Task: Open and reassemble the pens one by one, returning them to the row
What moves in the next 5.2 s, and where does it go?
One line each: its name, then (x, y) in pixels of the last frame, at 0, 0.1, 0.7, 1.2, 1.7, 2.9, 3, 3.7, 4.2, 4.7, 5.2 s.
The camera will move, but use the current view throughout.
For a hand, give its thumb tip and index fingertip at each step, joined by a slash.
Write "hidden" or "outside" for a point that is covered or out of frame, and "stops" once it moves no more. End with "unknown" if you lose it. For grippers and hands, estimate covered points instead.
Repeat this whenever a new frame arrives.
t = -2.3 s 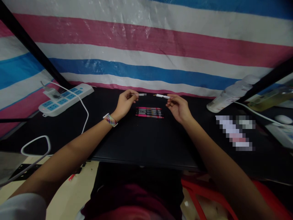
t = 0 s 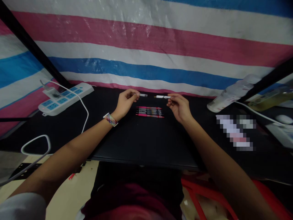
white pen: (163, 97) (157, 100) (155, 101) (155, 100) (155, 100) (157, 97) stops
clear pen cap: (143, 95) (145, 99) (144, 101) (145, 99) stops
left hand: (139, 94)/(139, 95) (144, 99)/(144, 98) (144, 97)/(145, 99) (145, 102)/(144, 92) (145, 100)/(145, 98) stops
right hand: (170, 98)/(169, 95) (165, 100)/(164, 97) (161, 101)/(161, 99) (163, 101)/(163, 99) (162, 101)/(163, 98) (170, 95)/(163, 93) (171, 94)/(162, 92) (169, 96)/(163, 94) stops

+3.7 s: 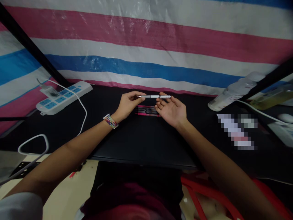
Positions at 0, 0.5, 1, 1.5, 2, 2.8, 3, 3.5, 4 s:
white pen: (157, 97) (156, 97) (156, 97) (156, 96) (157, 96) (157, 96) (156, 96) (151, 104) (150, 105)
clear pen cap: (146, 97) (145, 97) (145, 97) (146, 96) (146, 96) (145, 96) (145, 96) (142, 103) (143, 104)
left hand: (146, 98)/(145, 95) (145, 98)/(145, 95) (145, 98)/(145, 95) (145, 98)/(145, 95) (145, 98)/(145, 94) (145, 98)/(145, 95) (144, 98)/(144, 95) (140, 102)/(142, 102) (139, 103)/(143, 104)
right hand: (169, 95)/(162, 92) (169, 95)/(163, 91) (169, 96)/(163, 92) (170, 96)/(164, 92) (171, 96)/(165, 92) (172, 93)/(160, 93) (166, 95)/(162, 94) (159, 105)/(155, 102) (159, 106)/(154, 106)

